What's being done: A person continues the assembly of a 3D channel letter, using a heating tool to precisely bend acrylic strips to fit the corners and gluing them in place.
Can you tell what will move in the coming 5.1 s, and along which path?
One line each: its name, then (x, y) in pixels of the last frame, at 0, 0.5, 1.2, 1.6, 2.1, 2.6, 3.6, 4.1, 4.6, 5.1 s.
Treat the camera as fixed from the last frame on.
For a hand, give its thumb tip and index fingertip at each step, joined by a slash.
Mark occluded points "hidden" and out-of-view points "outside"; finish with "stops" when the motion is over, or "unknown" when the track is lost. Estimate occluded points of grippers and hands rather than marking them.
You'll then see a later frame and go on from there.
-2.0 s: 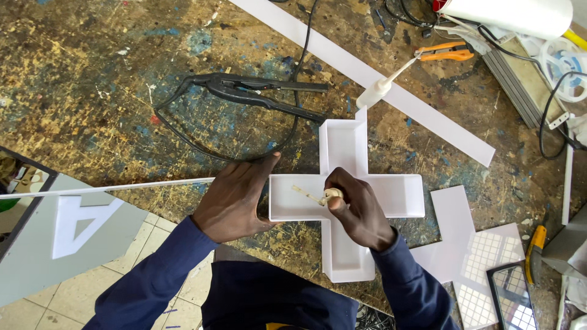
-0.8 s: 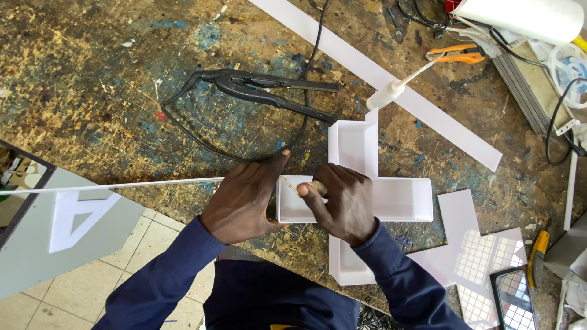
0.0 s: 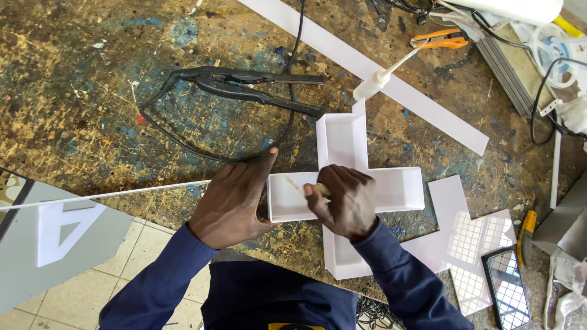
small brown glue bottle with thin nozzle: (322, 190) (365, 190) (361, 191) (413, 137) (401, 126) stops
left hand: (278, 220)/(275, 150) (281, 222)/(280, 152) (280, 220)/(289, 159) (279, 220)/(301, 167) (278, 229)/(297, 173) (288, 227)/(297, 173) (296, 225)/(314, 164) (313, 242)/(305, 144) (277, 123)/(301, 137) (286, 216)/(275, 173)
right hand: (305, 187)/(324, 196) (350, 185)/(369, 197) (353, 189)/(365, 195) (412, 135)/(416, 131) (296, 131)/(296, 113) (286, 126)/(284, 119) (342, 165)/(341, 155) (361, 169)/(354, 140) (310, 179)/(289, 181) (261, 124)/(257, 79)

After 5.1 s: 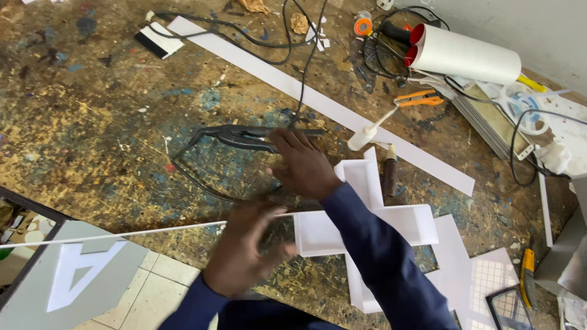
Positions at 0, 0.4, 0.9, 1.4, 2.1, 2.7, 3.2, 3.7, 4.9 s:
black corded heating tongs: (255, 138) (241, 143) (386, 176) (381, 189) (342, 204) (337, 201) (334, 211) (334, 209) (363, 217)
left hand: (293, 246)/(283, 210) (309, 259)/(283, 202) (314, 261)/(287, 202) (328, 278)/(300, 202) (298, 143)/(304, 126) (286, 217)/(292, 200) (303, 264)/(296, 194) (303, 264)/(299, 192) (283, 236)/(301, 190)
right hand: (271, 170)/(268, 135) (251, 164)/(247, 130) (356, 206)/(355, 161) (336, 218)/(362, 181) (329, 241)/(322, 191) (327, 227)/(321, 219) (329, 239)/(314, 198) (316, 239)/(310, 195) (323, 238)/(341, 201)

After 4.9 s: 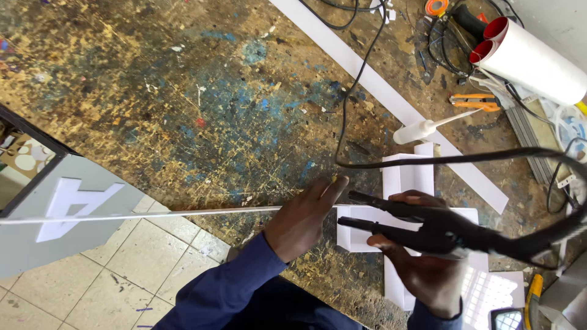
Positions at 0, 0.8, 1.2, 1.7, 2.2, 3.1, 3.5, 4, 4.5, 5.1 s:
black corded heating tongs: (427, 229) (395, 238) (396, 257) (389, 242) (382, 227) (383, 233) (377, 226) (376, 217) (377, 217) (378, 224)
left hand: (310, 221)/(342, 179) (332, 215)/(350, 199) (334, 224)/(347, 211) (339, 220)/(349, 206) (328, 216)/(356, 178) (324, 217)/(353, 180) (325, 212)/(353, 178) (329, 211)/(352, 180) (330, 212)/(352, 182) (337, 213)/(350, 194)
right hand: (372, 241)/(404, 206) (361, 239)/(399, 219) (392, 246)/(394, 240) (382, 251)/(397, 224) (363, 232)/(391, 211) (351, 239)/(389, 212) (358, 233)/(376, 217) (356, 233)/(386, 200) (356, 236)/(382, 203) (356, 236)/(378, 210)

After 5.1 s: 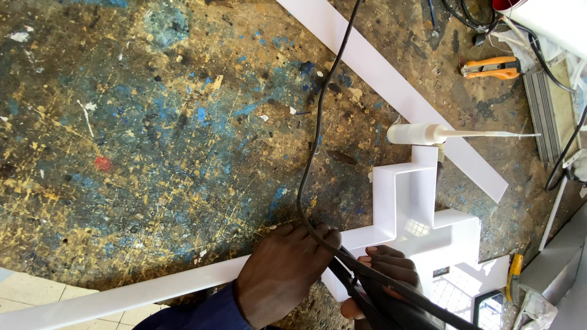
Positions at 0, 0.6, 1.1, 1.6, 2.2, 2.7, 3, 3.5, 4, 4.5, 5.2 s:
black corded heating tongs: (374, 295) (380, 300) (393, 301) (383, 293) outside (392, 303) (387, 297) (385, 291) (383, 288) (393, 300) (395, 306)
left hand: (321, 259)/(337, 234) (321, 260)/(337, 235) (300, 252)/(341, 222) (305, 250)/(344, 216) (315, 257)/(351, 224) (317, 255)/(347, 221) (320, 256)/(356, 223) (306, 249)/(348, 221) (302, 252)/(354, 224) (316, 261)/(359, 230) (326, 264)/(351, 222)
right hand: (347, 312)/(374, 272) (337, 304)/(377, 260) (353, 293)/(413, 247) outside/(412, 290) outside/(410, 306) (367, 326)/(392, 285) (347, 325)/(375, 281) (345, 315)/(355, 283) (345, 309)/(353, 279) (351, 320)/(356, 295) (352, 321)/(359, 300)

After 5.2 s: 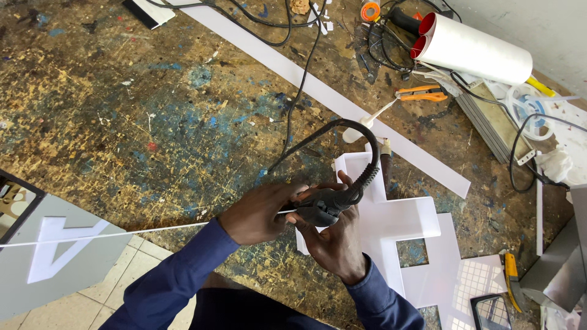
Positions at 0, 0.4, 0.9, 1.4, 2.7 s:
left hand: (293, 218)/(308, 181) (293, 218)/(306, 182) (288, 215)/(308, 182) (287, 217)/(307, 182) (305, 228)/(320, 183)

